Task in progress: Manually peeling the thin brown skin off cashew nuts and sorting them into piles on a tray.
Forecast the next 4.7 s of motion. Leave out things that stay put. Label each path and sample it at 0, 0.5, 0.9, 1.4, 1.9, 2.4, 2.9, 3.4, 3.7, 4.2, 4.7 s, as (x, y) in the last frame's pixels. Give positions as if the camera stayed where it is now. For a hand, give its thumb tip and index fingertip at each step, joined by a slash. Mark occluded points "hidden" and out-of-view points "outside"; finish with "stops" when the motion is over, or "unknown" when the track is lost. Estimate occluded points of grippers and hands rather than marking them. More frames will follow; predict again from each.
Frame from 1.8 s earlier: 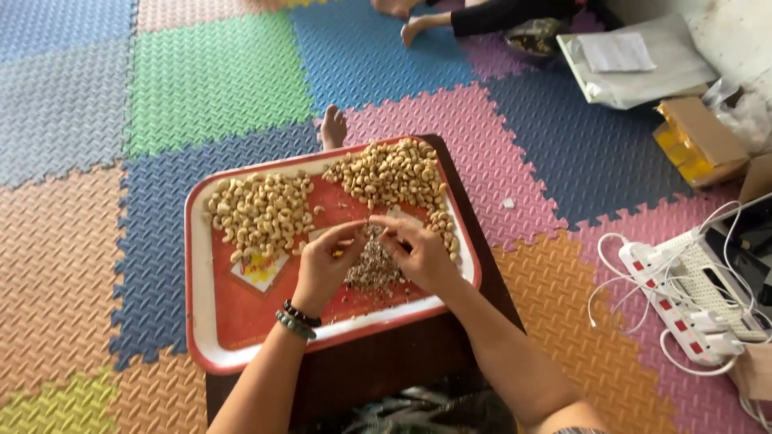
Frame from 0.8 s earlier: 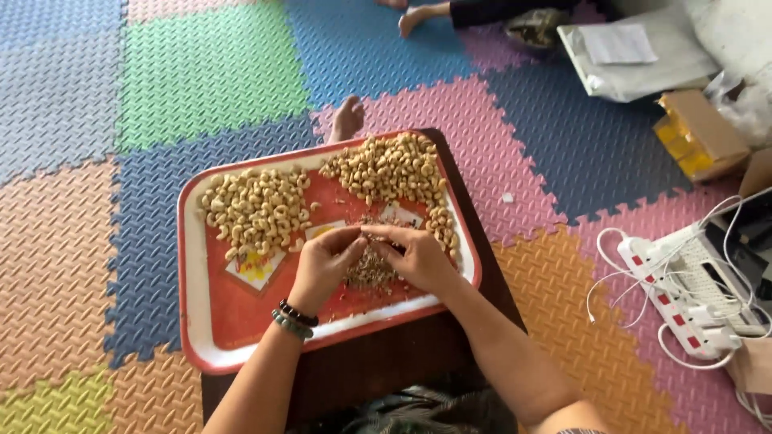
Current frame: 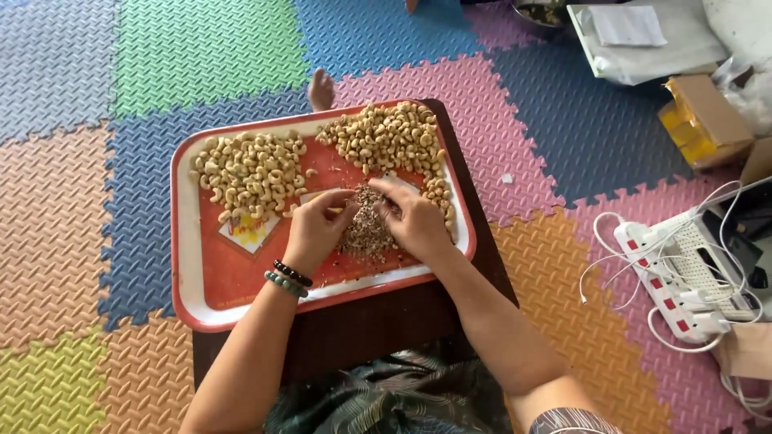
right hand: (376, 206)/(369, 181) (378, 199)/(377, 174) (369, 208)/(364, 183) (370, 206)/(365, 183) (363, 206)/(358, 186) (367, 204)/(359, 190) (369, 206)/(361, 189) (371, 207)/(362, 192) (371, 205)/(364, 193) (367, 202)/(364, 197) (371, 202)/(365, 188)

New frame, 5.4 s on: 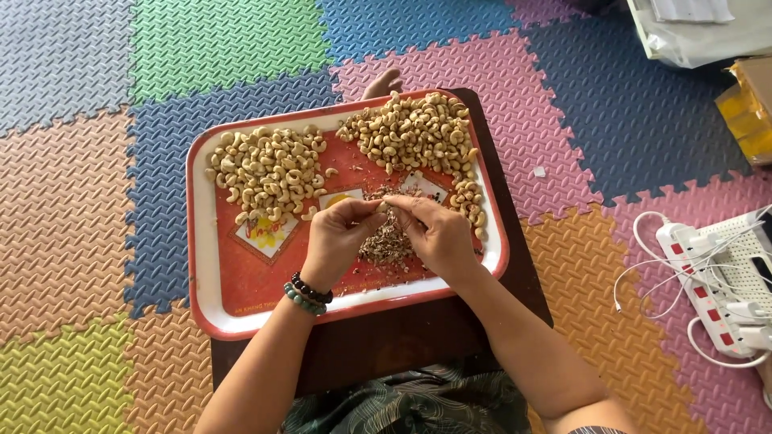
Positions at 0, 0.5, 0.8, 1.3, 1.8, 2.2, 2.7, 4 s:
left hand: (384, 219)/(379, 206) (386, 215)/(375, 205) (387, 217)/(378, 208) (385, 216)/(378, 212) (385, 213)/(376, 210) (383, 211)/(375, 202) (380, 208)/(375, 191) (381, 212)/(379, 196)

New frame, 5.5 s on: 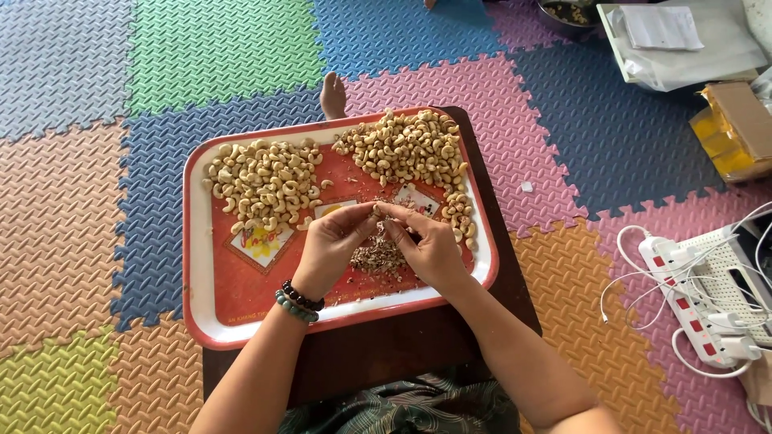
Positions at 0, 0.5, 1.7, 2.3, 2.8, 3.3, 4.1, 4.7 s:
left hand: (371, 221)/(372, 205) (373, 220)/(378, 208) (373, 221)/(376, 208) (370, 219)/(375, 204) (366, 214)/(374, 205) (363, 216)/(373, 210) (358, 213)/(370, 210) (372, 220)/(368, 203)

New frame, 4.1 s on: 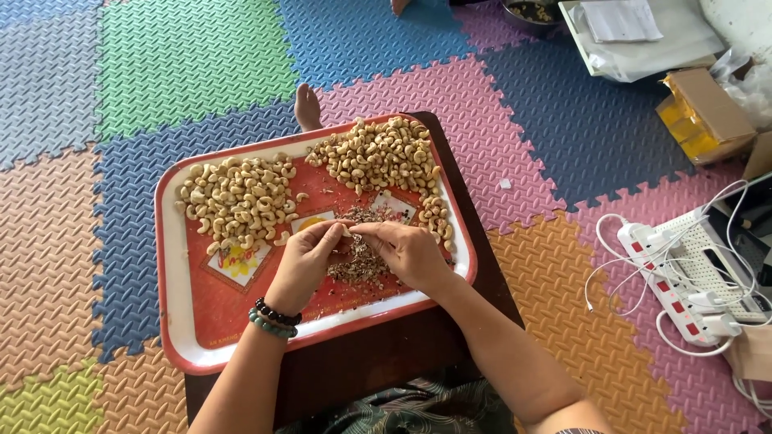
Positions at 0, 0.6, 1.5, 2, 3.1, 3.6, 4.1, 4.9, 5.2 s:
left hand: (334, 225)/(347, 221) (348, 231)/(344, 214) (353, 232)/(348, 223) (344, 225)/(346, 210) (346, 232)/(349, 212) (350, 233)/(351, 216) (348, 231)/(350, 212) (337, 221)/(346, 211) (339, 224)/(342, 208)
right hand: (364, 237)/(351, 230) (365, 232)/(355, 211) (362, 230)/(354, 216) (362, 231)/(352, 220) (366, 228)/(354, 211) (357, 235)/(348, 216) (363, 235)/(353, 213) (362, 234)/(349, 222) (359, 234)/(350, 220)

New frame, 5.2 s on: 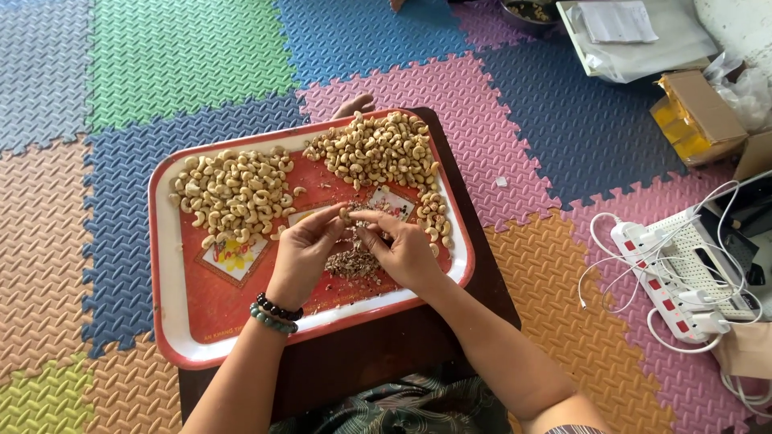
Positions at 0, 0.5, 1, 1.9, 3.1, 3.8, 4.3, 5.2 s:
small dark-handled peeling knife: (384, 235) (384, 234) (385, 238) (386, 234) hidden (387, 234) (404, 238) (385, 236)
left hand: (337, 220)/(341, 204) (344, 225)/(345, 202) (346, 226)/(344, 204) (348, 226)/(349, 204) (349, 227)/(350, 210) (345, 225)/(349, 207) (344, 224)/(351, 216) (347, 227)/(345, 209)

